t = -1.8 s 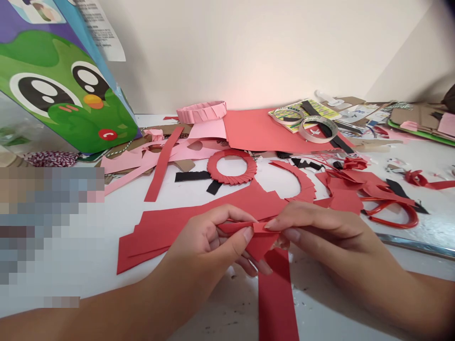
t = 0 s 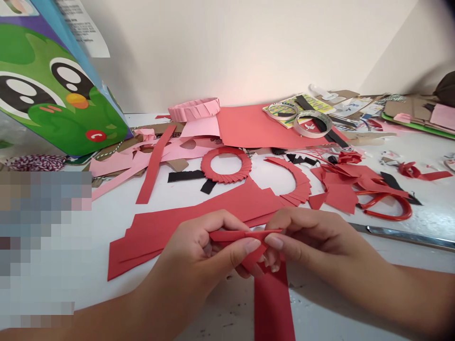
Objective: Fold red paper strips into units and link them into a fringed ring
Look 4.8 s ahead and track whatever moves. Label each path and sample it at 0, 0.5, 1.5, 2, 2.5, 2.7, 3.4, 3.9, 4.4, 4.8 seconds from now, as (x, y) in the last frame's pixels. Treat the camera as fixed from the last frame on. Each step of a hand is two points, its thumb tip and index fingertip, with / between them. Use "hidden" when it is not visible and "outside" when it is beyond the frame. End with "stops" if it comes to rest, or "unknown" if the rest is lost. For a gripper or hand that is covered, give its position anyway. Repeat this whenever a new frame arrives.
left hand: (261, 238)/(257, 252) (258, 232)/(251, 250) (260, 232)/(249, 251) (259, 236)/(247, 253) (258, 231)/(251, 249) (258, 231)/(251, 249) (262, 241)/(251, 253) (264, 242)/(257, 251) (262, 237)/(255, 255) (259, 244)/(256, 263)
right hand: (260, 237)/(266, 263) (264, 228)/(269, 255) (267, 228)/(270, 244) (270, 222)/(273, 250) (266, 216)/(274, 247) (259, 228)/(273, 255) (261, 244)/(265, 266) (257, 249)/(262, 271) (257, 243)/(262, 265) (259, 244)/(267, 271)

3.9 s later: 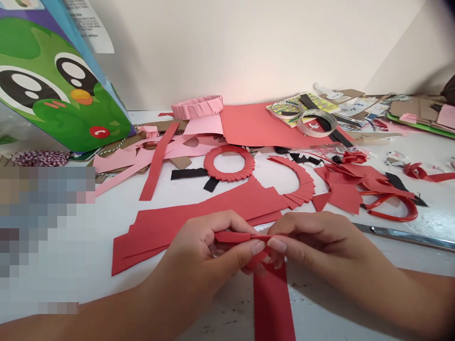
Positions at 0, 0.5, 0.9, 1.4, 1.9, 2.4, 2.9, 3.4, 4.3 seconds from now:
folded red paper unit: (252, 242) (252, 242) (254, 248) (257, 242) (256, 227) (262, 232) (262, 238) stops
left hand: (269, 240)/(261, 248) (267, 235)/(258, 252) (264, 242)/(261, 261) (263, 233)/(257, 251) (255, 224)/(257, 229) (262, 236)/(256, 238) (256, 235)/(263, 238) (251, 225)/(257, 239) (246, 227)/(255, 233)
right hand: (262, 246)/(267, 268) (262, 241)/(267, 262) (264, 242)/(271, 268) (269, 220)/(289, 247) (274, 228)/(269, 216) (269, 236)/(248, 220) (272, 233)/(250, 230) (274, 230)/(258, 233) (264, 230)/(268, 234)

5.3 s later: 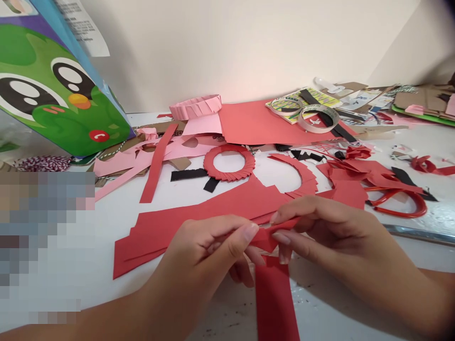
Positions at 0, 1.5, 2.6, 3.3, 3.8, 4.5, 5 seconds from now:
folded red paper unit: (266, 237) (267, 261) (271, 250) (274, 244) (268, 253) (271, 258) (269, 257)
left hand: (258, 225)/(267, 266) (260, 239)/(261, 283) (259, 233)/(253, 263) (266, 241)/(254, 254) (258, 239)/(257, 250) (268, 262)/(264, 291) (265, 249)/(255, 279)
right hand: (269, 229)/(270, 231) (260, 247)/(271, 262) (266, 233)/(268, 254) (266, 229)/(277, 254) (266, 248)/(280, 268) (261, 246)/(272, 268) (260, 249)/(271, 266)

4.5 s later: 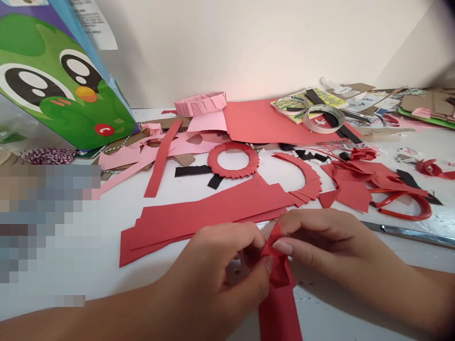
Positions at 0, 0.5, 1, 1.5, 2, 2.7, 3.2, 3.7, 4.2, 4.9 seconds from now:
folded red paper unit: (276, 254) (273, 253) (271, 250) (262, 244) (263, 247) (268, 241) (262, 226) (261, 225) (272, 225) (271, 238)
left hand: (272, 258)/(268, 285) (270, 245)/(259, 274) (275, 249)/(271, 267) (260, 251)/(269, 260) (266, 258)/(269, 245) (266, 245)/(278, 233) (265, 219)/(262, 214) (263, 218)/(257, 229) (271, 232)/(259, 246) (267, 232)/(264, 259)
right hand: (267, 241)/(276, 263) (265, 244)/(275, 261) (263, 243)/(272, 258) (269, 241)/(276, 245) (279, 244)/(291, 263) (282, 241)/(291, 261) (282, 233)/(269, 236) (266, 239)/(275, 259) (276, 221)/(288, 239) (274, 236)/(278, 245)

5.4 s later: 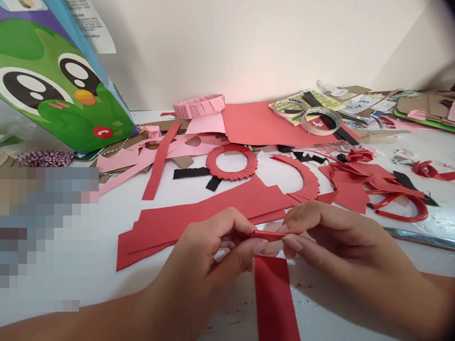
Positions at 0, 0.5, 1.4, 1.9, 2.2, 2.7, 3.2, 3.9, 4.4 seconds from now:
folded red paper unit: (270, 235) (267, 252) (271, 240) (272, 241) (273, 251) (277, 255) (269, 239) (265, 226) (267, 228)
left hand: (263, 233)/(255, 254) (275, 254)/(269, 272) (270, 241)/(262, 250) (266, 242)/(262, 256) (265, 248)/(266, 263) (267, 243)/(267, 265) (264, 231)/(259, 252) (254, 210)/(255, 248) (265, 226)/(260, 236)
right hand: (273, 235)/(286, 253) (267, 243)/(273, 257) (265, 243)/(272, 250) (272, 247)/(281, 261) (263, 255)/(281, 269) (266, 237)/(290, 264) (274, 236)/(301, 265) (268, 226)/(289, 257) (262, 235)/(270, 262)

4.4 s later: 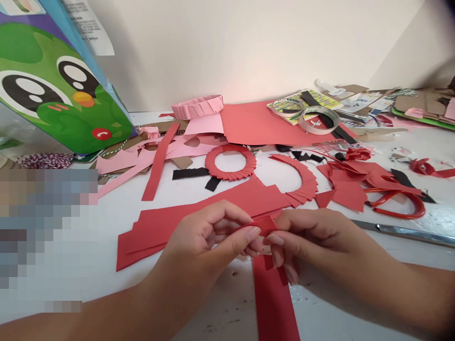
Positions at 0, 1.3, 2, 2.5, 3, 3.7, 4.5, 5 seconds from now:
folded red paper unit: (265, 226) (264, 236) (281, 268) (265, 232) (273, 238) (266, 279) hidden hidden
unfinished red fringed paper ring: (308, 176) (308, 176) (308, 176) (308, 176) (308, 176) (308, 176) (304, 173) (304, 197)
left hand: (263, 225)/(258, 235) (266, 238)/(263, 259) (277, 255)/(271, 282) (266, 227)/(250, 243) (266, 241)/(260, 224) (272, 261)/(270, 271) (254, 265)/(266, 221) (256, 263)/(258, 216)
right hand: (260, 234)/(269, 261) (258, 248)/(278, 277) (264, 242)/(296, 275) (272, 234)/(276, 247) (284, 218)/(275, 212) outside/(282, 334) (308, 197)/(287, 187) (325, 207)/(292, 207)

